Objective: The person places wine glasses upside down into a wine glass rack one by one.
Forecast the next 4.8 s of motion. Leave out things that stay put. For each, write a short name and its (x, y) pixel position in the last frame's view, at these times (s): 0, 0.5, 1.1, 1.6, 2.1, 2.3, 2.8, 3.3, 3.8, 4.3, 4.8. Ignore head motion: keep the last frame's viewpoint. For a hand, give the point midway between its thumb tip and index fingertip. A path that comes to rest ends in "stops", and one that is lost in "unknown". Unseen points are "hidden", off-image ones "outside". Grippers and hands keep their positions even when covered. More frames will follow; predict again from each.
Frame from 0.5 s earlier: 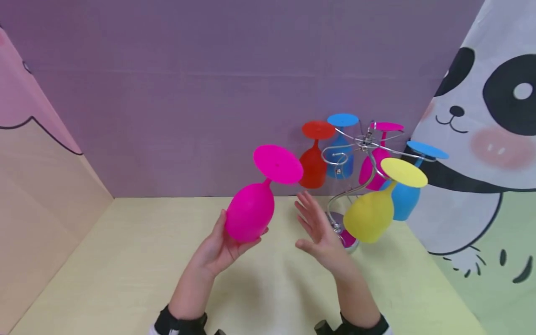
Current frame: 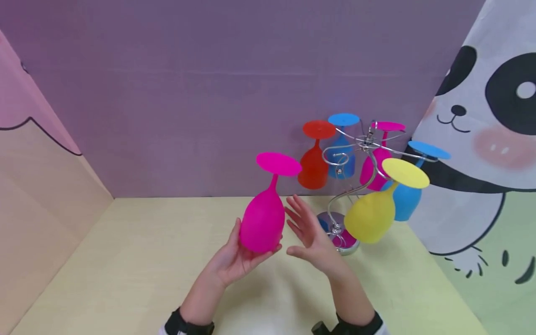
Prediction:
magenta plastic wine glass: (264, 217) (280, 232) (281, 230) (280, 229) (297, 219) (308, 212) (328, 199) (332, 190) (325, 187) (318, 189) (320, 193)
left hand: (255, 219) (269, 229) (268, 227) (268, 227) (265, 222) (252, 215) (206, 204) (195, 211) (198, 217) (199, 221) (201, 221)
right hand: (290, 219) (285, 226) (287, 228) (286, 227) (303, 217) (314, 210) (333, 196) (340, 189) (332, 185) (323, 188) (323, 193)

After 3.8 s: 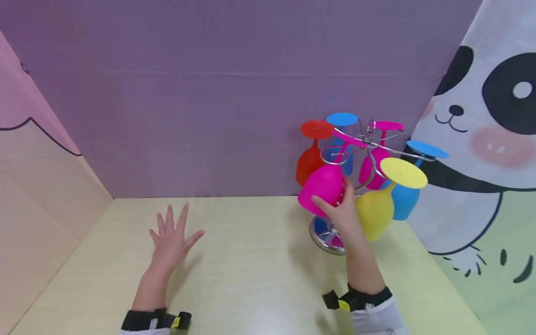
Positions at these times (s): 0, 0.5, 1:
right hand: (331, 184) (322, 188) (321, 193)

